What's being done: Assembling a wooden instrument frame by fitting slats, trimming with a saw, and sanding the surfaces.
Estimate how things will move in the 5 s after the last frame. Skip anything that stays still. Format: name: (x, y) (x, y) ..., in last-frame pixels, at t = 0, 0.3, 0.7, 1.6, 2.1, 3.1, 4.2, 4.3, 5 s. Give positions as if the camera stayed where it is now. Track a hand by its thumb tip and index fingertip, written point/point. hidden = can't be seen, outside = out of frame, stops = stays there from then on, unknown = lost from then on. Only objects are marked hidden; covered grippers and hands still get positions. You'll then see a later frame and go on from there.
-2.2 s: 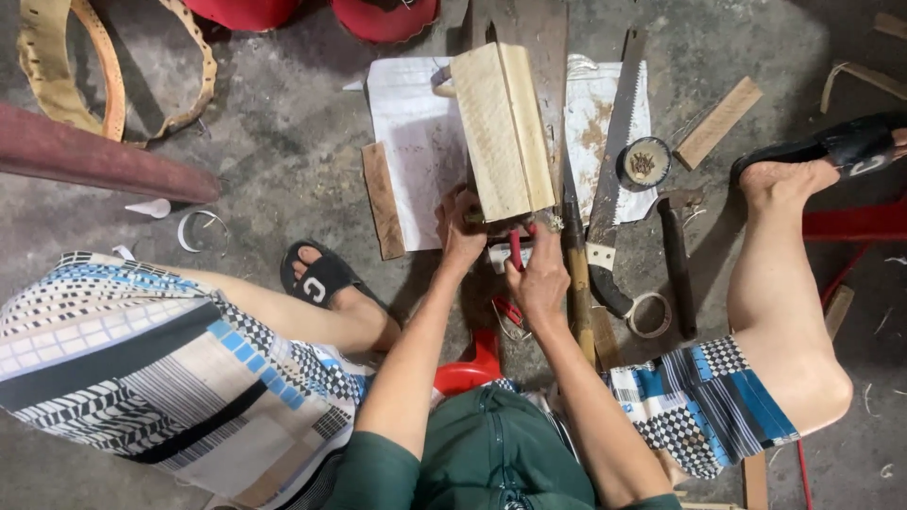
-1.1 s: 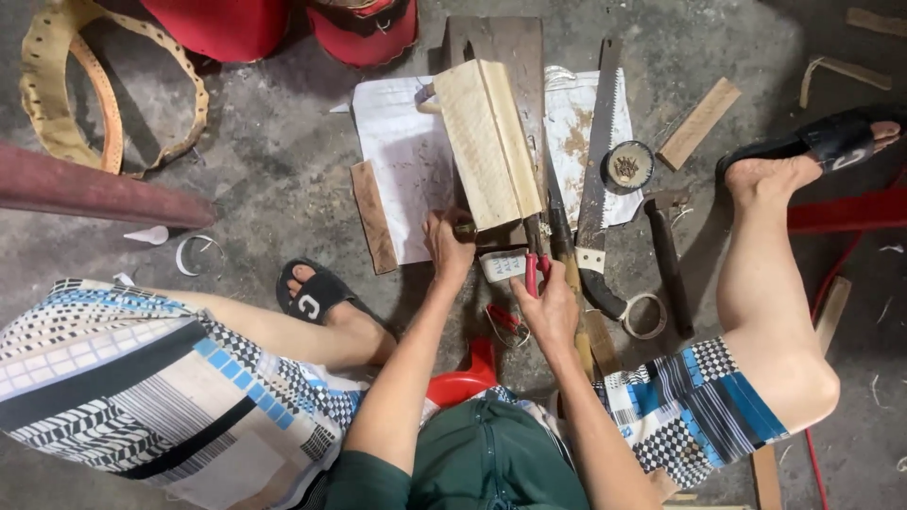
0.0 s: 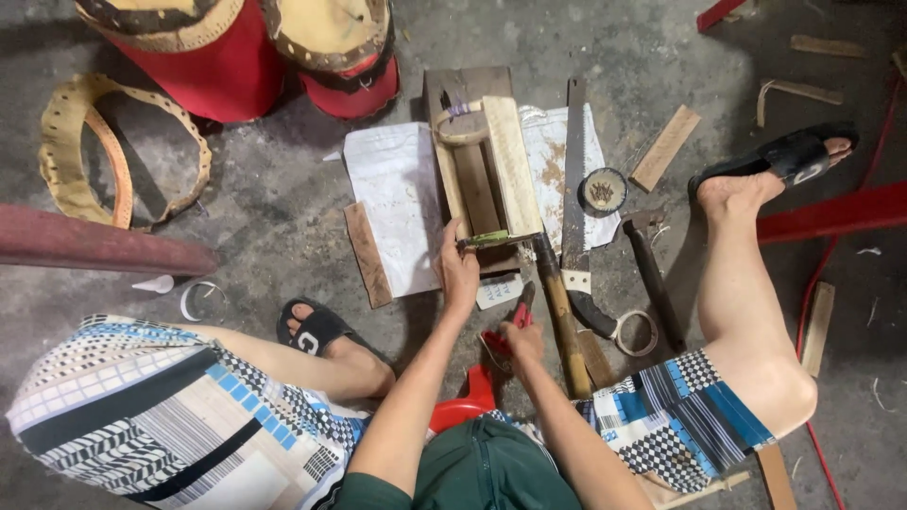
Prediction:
wooden slat drum frame: (486, 173) (490, 173) (501, 166) (514, 193) (541, 215) (542, 218) (521, 212) (509, 221) (532, 195)
red-handled pliers: (523, 307) (515, 313) (508, 335) stops
left hand: (468, 248)/(456, 217) (467, 242)/(470, 239) (491, 224)/(488, 218) (420, 172)/(420, 158) (472, 210)/(487, 192) (477, 233)/(483, 201) (433, 193)/(410, 136) (429, 196)/(432, 153) (546, 258)/(452, 149)
right hand: (495, 327)/(518, 329) (492, 336)/(512, 330) (508, 288)/(537, 274) (542, 256)/(531, 255) (592, 272)/(557, 266) (601, 267)/(556, 263) (559, 287)/(574, 246) (559, 291)/(590, 243) (504, 283)/(557, 207)

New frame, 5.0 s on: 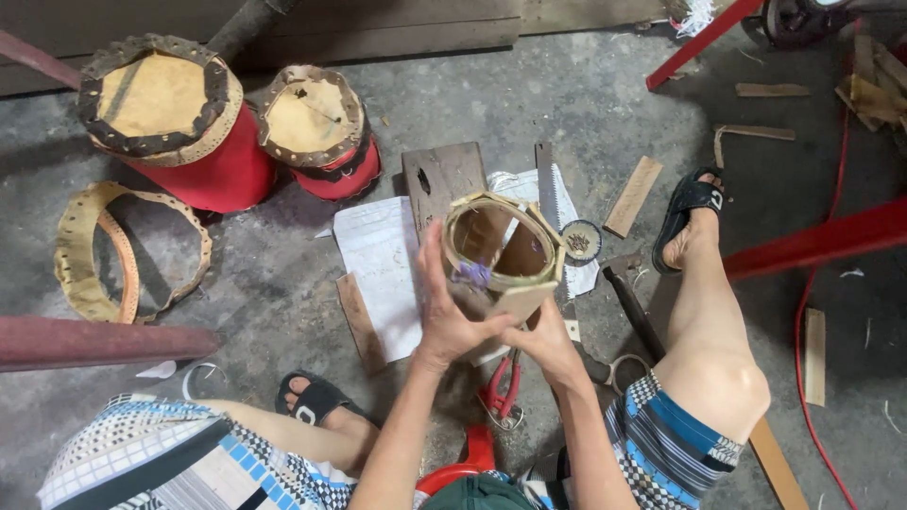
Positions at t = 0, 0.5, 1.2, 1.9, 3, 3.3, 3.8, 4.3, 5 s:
wooden slat drum frame: (502, 259) (481, 263) (444, 250) (450, 247) (451, 288) (441, 287) (445, 284) (452, 283) (452, 287)
sandpaper piece with white printed back: (484, 349) (484, 349) (484, 349) (485, 346) (508, 277) (495, 273) (506, 258) (472, 283) (472, 274)
left hand: (518, 317)/(422, 231) (493, 309)/(445, 238) (439, 273)/(395, 248) (511, 281)/(481, 268) (458, 285)/(452, 281) (422, 285)/(429, 282) (422, 287)/(441, 292) (421, 286)/(438, 289) (417, 285)/(436, 286)
right hand: (486, 340)/(530, 265) (484, 309)/(506, 267) (508, 327)/(513, 320) (491, 334)/(510, 323) (496, 275)/(517, 256) (474, 295)/(490, 256) (496, 291)/(486, 269) (468, 312)/(456, 288) (469, 302)/(462, 280)

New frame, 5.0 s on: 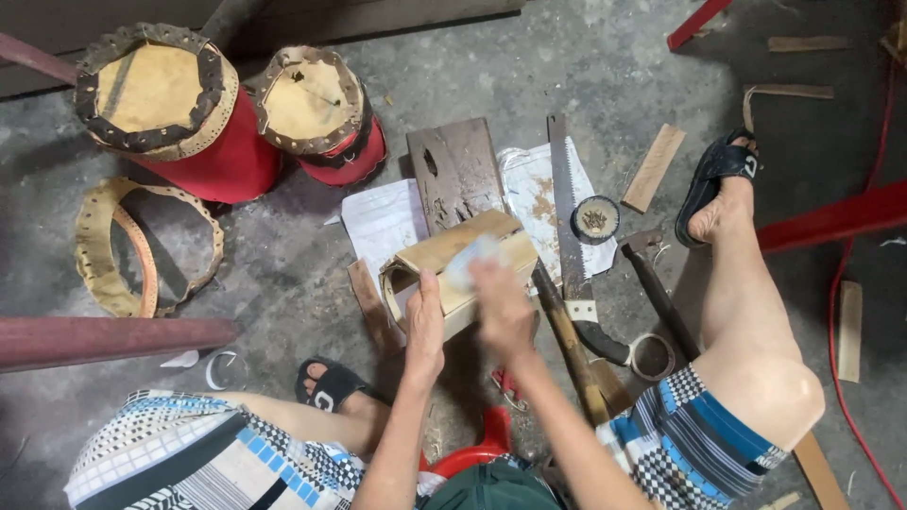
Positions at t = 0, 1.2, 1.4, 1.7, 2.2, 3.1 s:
wooden slat drum frame: (456, 273) (442, 253) (439, 261) (439, 260) (432, 276) (513, 249)
sandpaper piece with white printed back: (473, 262) (419, 277) (482, 228) (518, 255) (471, 255) hidden
left hand: (420, 274)/(440, 272) (403, 256)/(410, 259) (400, 255)/(409, 256) (423, 269)/(406, 264) (418, 241)/(407, 249) (527, 274)/(515, 252)
right hand: (474, 288)/(466, 265) (436, 313)/(417, 286) (498, 257)/(485, 247) (549, 242)/(538, 240) (455, 312)/(452, 259) (532, 275)/(528, 258)

